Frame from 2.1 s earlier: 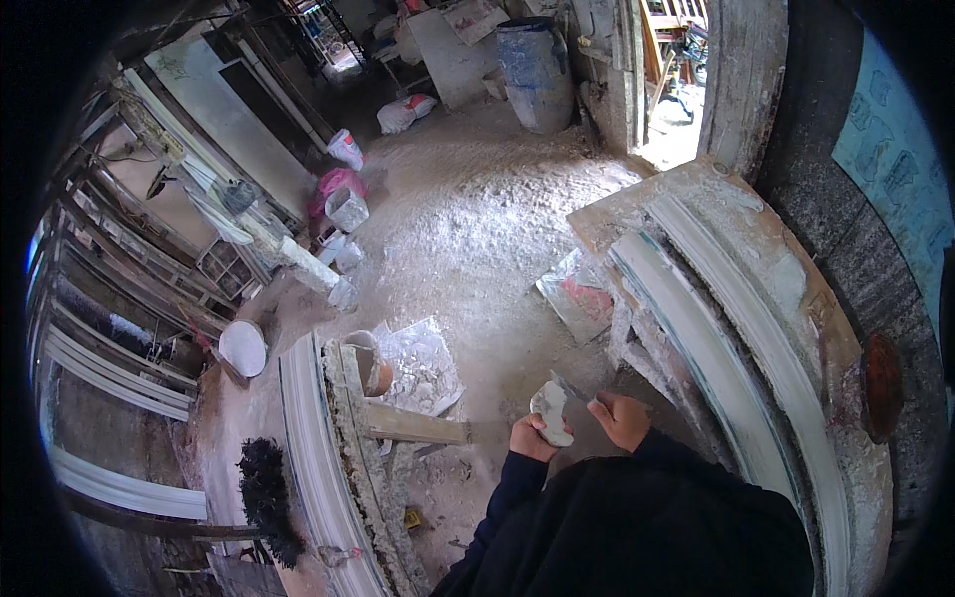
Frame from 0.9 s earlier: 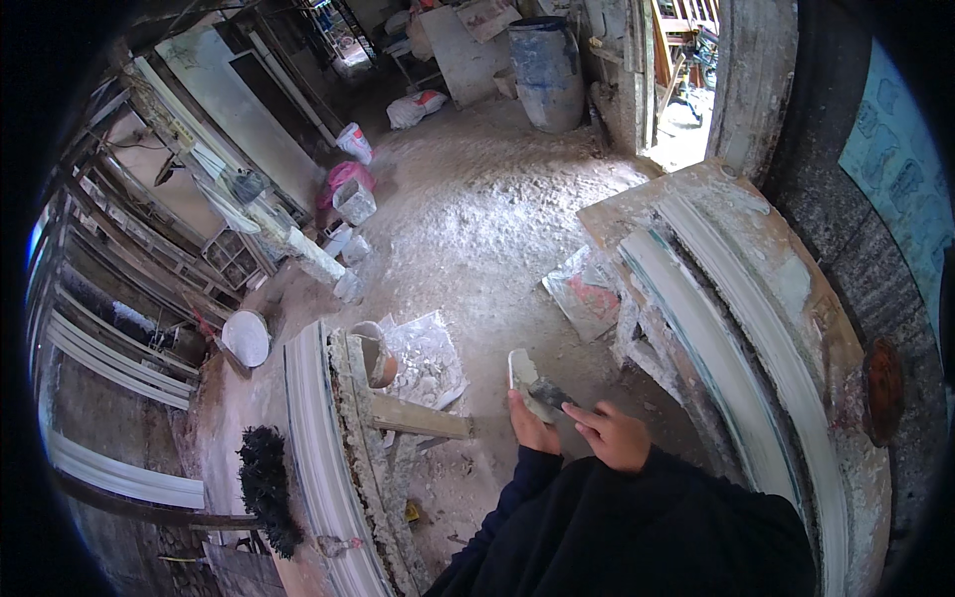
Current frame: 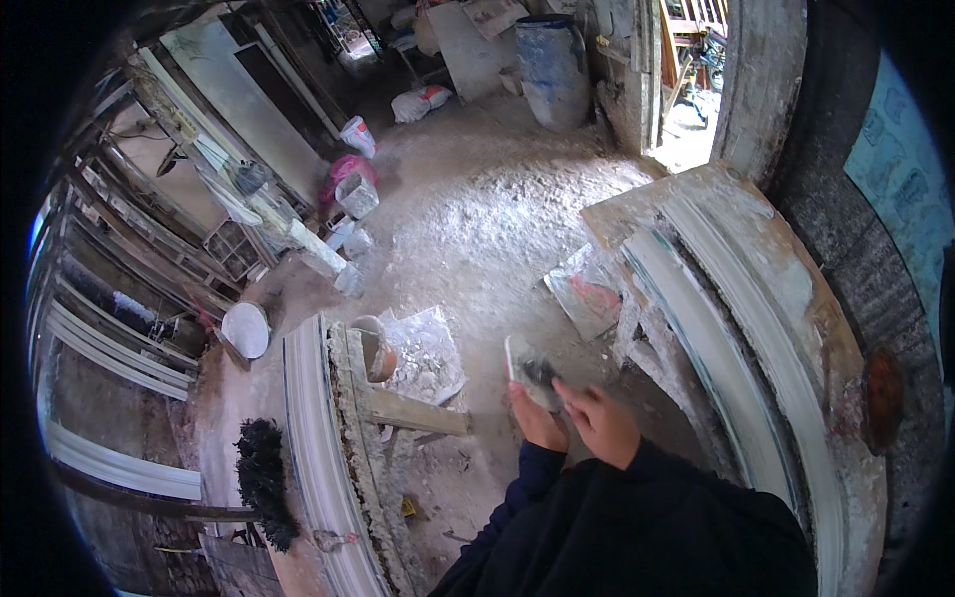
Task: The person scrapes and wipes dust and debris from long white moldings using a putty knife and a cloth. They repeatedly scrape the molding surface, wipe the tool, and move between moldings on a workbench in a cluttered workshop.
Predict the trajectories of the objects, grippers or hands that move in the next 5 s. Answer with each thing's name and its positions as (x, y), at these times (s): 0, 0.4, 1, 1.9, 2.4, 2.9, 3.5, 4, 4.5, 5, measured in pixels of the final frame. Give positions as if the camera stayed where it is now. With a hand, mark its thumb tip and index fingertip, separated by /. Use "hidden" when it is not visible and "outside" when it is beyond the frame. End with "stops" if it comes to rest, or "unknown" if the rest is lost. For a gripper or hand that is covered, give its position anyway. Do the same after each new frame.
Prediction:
white plaster-coated profile scraper: (525, 369) (515, 362) (521, 362) (470, 383) (419, 413) (432, 358) (404, 231) (367, 173) (354, 146) (357, 118)
metal putty knife: (548, 379) (550, 382) (550, 379) (488, 391) (425, 404) (402, 323) (415, 206) (370, 166) (355, 137) (368, 105)
left hand: (506, 382)/(524, 363) (495, 373)/(515, 354) (493, 371)/(513, 357) (447, 396)/(460, 383) (398, 411)/(415, 396) (406, 352)/(422, 340) (393, 230)/(406, 226) (356, 177)/(361, 172) (344, 149)/(351, 147) (352, 118)/(359, 118)
right hand: (571, 408)/(560, 382) (575, 412)/(561, 388) (579, 407)/(566, 383) (521, 413)/(504, 395) (448, 412)/(431, 396) (427, 340)/(414, 325) (431, 212)/(418, 204) (383, 165)/(377, 162) (368, 135)/(362, 132) (377, 105)/(371, 103)

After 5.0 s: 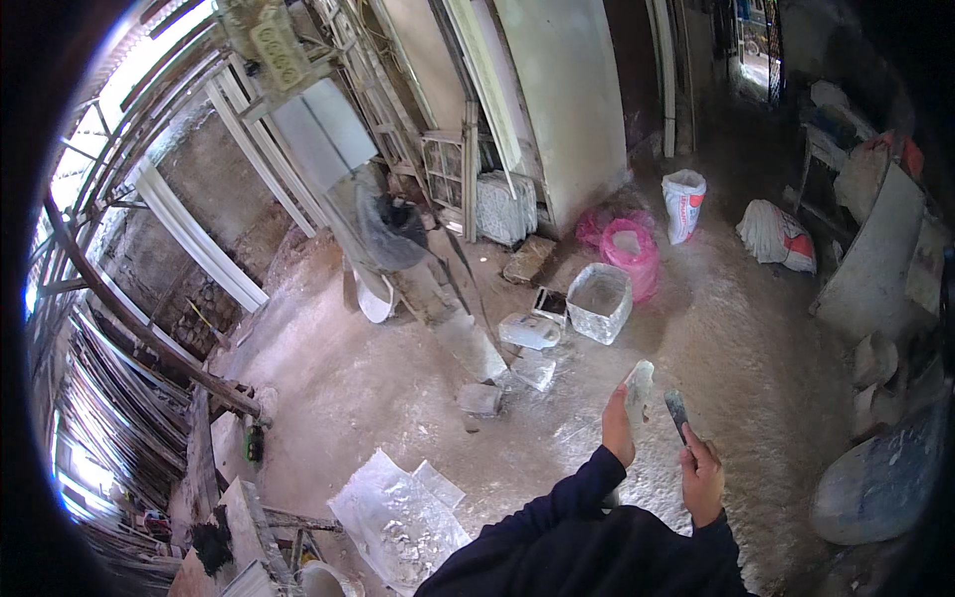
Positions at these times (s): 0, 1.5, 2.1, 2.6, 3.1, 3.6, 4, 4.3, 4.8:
white plaster-coated profile scraper: (639, 396) (789, 181) (800, 168) (772, 136) (759, 120) (736, 102) (724, 94) (728, 93) (741, 85)
metal putty knife: (680, 416) (808, 182) (809, 163) (786, 128) (766, 117) (745, 103) (734, 91) (738, 91) (747, 84)
left hand: (627, 389)/(645, 392) (785, 166)/(787, 174) (796, 153)/(801, 163) (766, 129)/(773, 134) (750, 114)/(755, 117) (730, 97)/(734, 101) (721, 91)/(725, 94) (725, 90)/(728, 93) (737, 80)/(741, 85)
right hand: (684, 454)/(686, 427) (809, 196)/(809, 187) (805, 170)/(808, 164) (786, 137)/(787, 130) (772, 123)/(769, 118) (750, 109)/(747, 104) (738, 95)/(736, 92) (740, 94)/(738, 92) (750, 87)/(749, 85)

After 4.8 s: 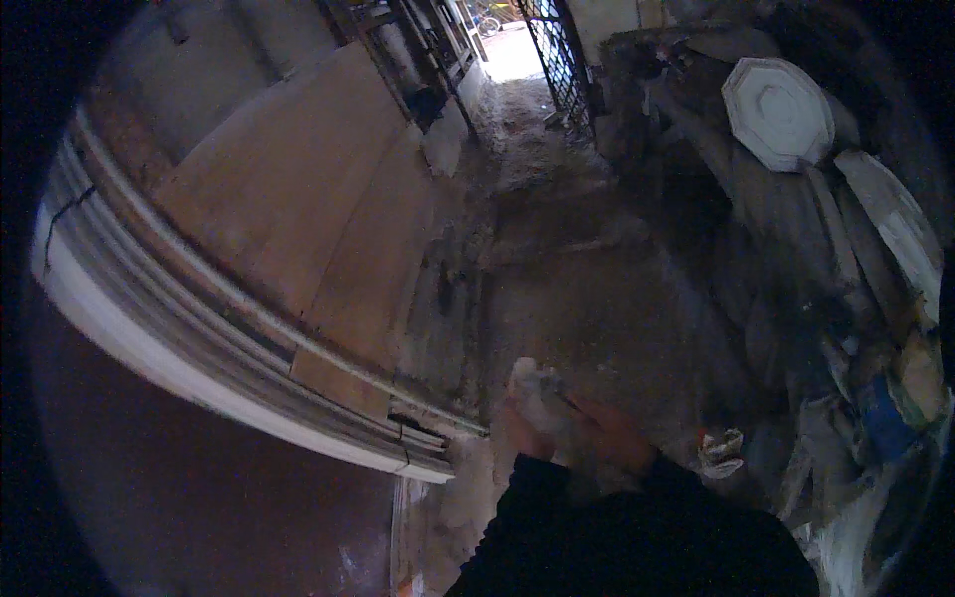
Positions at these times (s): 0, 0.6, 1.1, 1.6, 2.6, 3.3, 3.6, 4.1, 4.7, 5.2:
white plaster-coated profile scraper: (530, 394) (540, 194) (525, 139) (508, 90) (488, 77) (478, 46) (473, 42) (478, 33) (488, 23) (497, 20)
metal putty knife: (560, 391) hidden hidden (519, 97) (497, 58) (478, 38) (480, 32) (492, 23) (491, 19) (501, 17)
left hand: (507, 392)/(527, 375) (524, 194)/(533, 190) (515, 135)/(520, 137) (515, 87)/(503, 89) (483, 73)/(488, 78) (471, 45)/(474, 47) (468, 41)/(473, 43) (473, 31)/(479, 33) (484, 22)/(489, 23) (494, 19)/(498, 20)
right hand: (582, 422)/(570, 396) (549, 197)/(542, 185) (537, 131)/(531, 124) (523, 103)/(519, 97) (502, 58)/(498, 58) (483, 38)/(482, 38) (482, 32)/(482, 32) (493, 23)/(495, 23) (493, 19)/(494, 19) (503, 16)/(504, 17)

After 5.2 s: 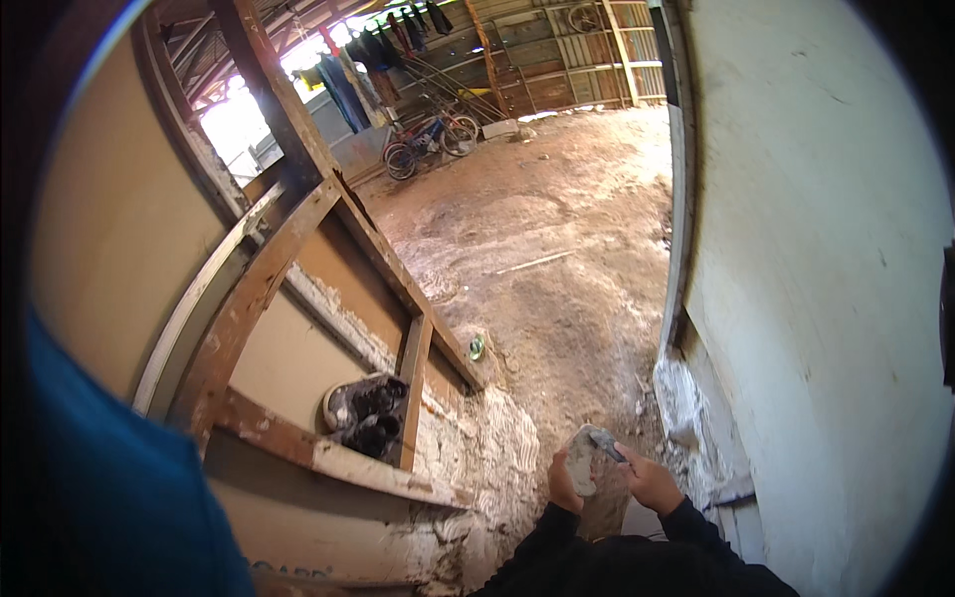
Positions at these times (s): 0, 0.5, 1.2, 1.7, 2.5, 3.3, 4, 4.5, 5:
white plaster-coated profile scraper: (580, 461) (579, 313) (499, 208) (486, 185) (436, 172) (441, 215) (506, 306) (624, 401) (709, 571)
metal putty knife: (609, 448) (598, 265) (521, 196) (483, 162) (446, 160) (452, 193) (500, 274) (590, 382) (678, 559)
left hand: (562, 445)/(582, 442) (564, 307)/(569, 304) (498, 209)/(492, 204) (477, 182)/(492, 184) (430, 173)/(438, 173) (436, 214)/(435, 219) (515, 302)/(501, 318) (635, 393)/(626, 419) (730, 562)/(717, 585)
right hand: (622, 465)/(620, 443) (604, 281)/(603, 266) (513, 201)/(522, 205) (486, 169)/(485, 161) (457, 159)/(451, 158) (463, 188)/(453, 193) (502, 263)/(496, 275) (573, 367)/(584, 387) (650, 548)/(664, 565)

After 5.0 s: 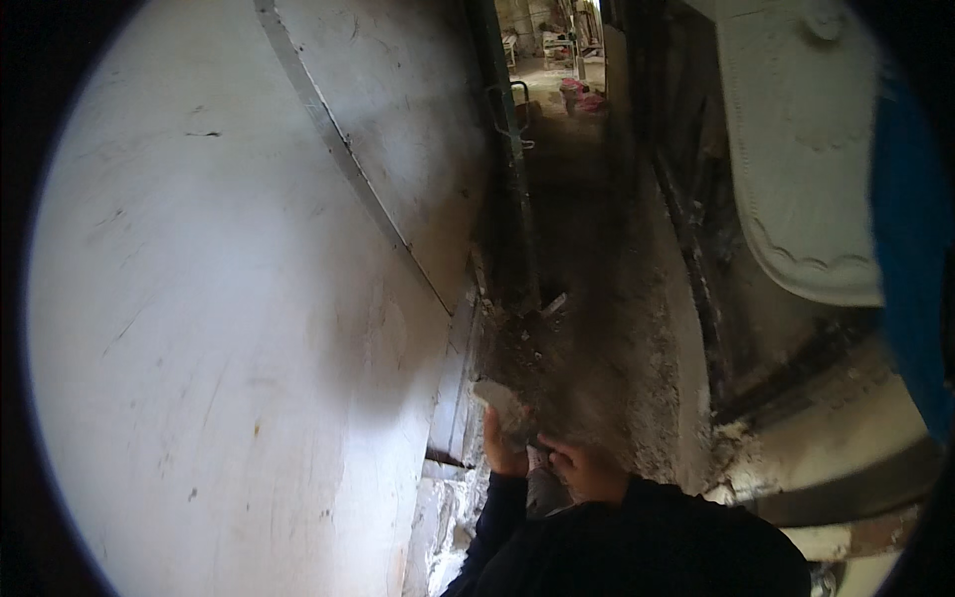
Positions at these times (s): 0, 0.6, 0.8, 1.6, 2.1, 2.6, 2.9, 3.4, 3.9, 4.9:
white plaster-coated profile scraper: (504, 410) (556, 210) (566, 182) (571, 124) (558, 100) (561, 99) (551, 96) (550, 86) (541, 80) (540, 69)
metal putty knife: (530, 437) (574, 219) (591, 184) (579, 115) (569, 92) (559, 85) (554, 83) (548, 79) (550, 72) (540, 65)
left hand: (484, 409)/(500, 392) (546, 204)/(561, 205) (559, 175)/(569, 177) (564, 121)/(571, 122) (556, 97)/(563, 97) (559, 100)/(564, 100) (548, 96)/(553, 97) (545, 87)/(549, 88) (539, 79)/(543, 80) (536, 67)/(539, 69)
right hand: (553, 458)/(543, 436) (585, 228)/(582, 220) (598, 188)/(594, 185) (587, 121)/(583, 116) (576, 95)/(570, 92) (568, 90)/(564, 88) (559, 87)/(555, 85) (553, 82)/(549, 79) (551, 73)/(550, 73) (542, 64)/(541, 65)

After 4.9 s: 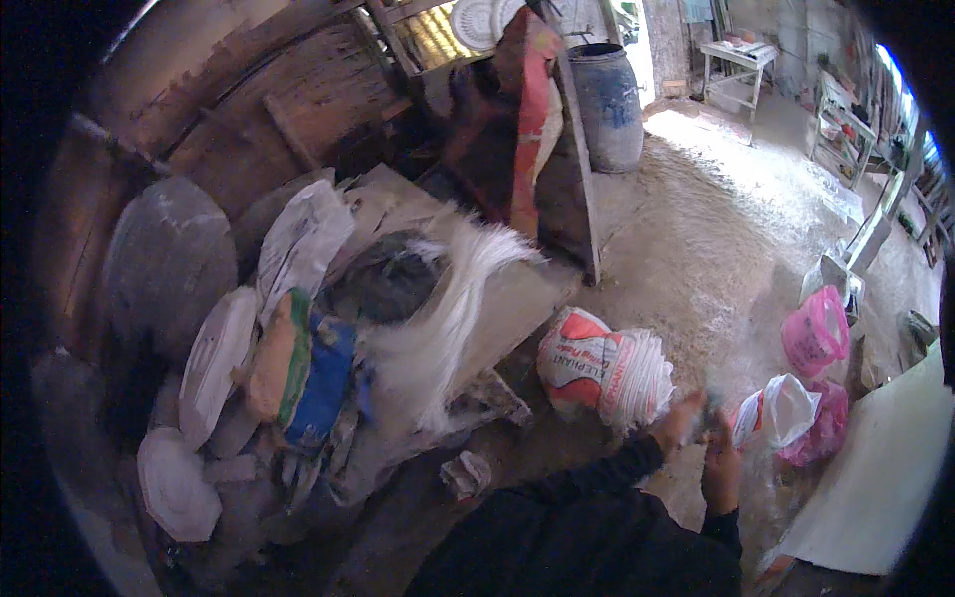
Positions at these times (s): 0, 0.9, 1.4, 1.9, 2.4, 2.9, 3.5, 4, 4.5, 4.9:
white plaster-coated profile scraper: (700, 413) (746, 202) (735, 138) (744, 117) (745, 101) (759, 102) (773, 97) (776, 88) (785, 92) (791, 87)
metal putty knife: (713, 413) (770, 178) (755, 137) (771, 122) (754, 97) (765, 93) (780, 91) (791, 81) (791, 84) (797, 77)
left hand: (697, 386)/(709, 391) (744, 188)/(752, 195) (732, 130)/(736, 136) (738, 110)/(747, 117) (741, 97)/(748, 101) (758, 98)/(765, 104) (771, 94)/(777, 98) (775, 85)/(780, 91) (784, 90)/(787, 94) (789, 84)/(791, 86)
right hand: (719, 436)/(722, 413) (774, 190)/(767, 181) (764, 144)/(757, 136) (770, 127)/(772, 122) (758, 104)/(757, 100) (770, 98)/(768, 96) (783, 94)/(784, 94) (790, 83)/(792, 84) (794, 87)/(794, 86) (798, 78)/(798, 79)

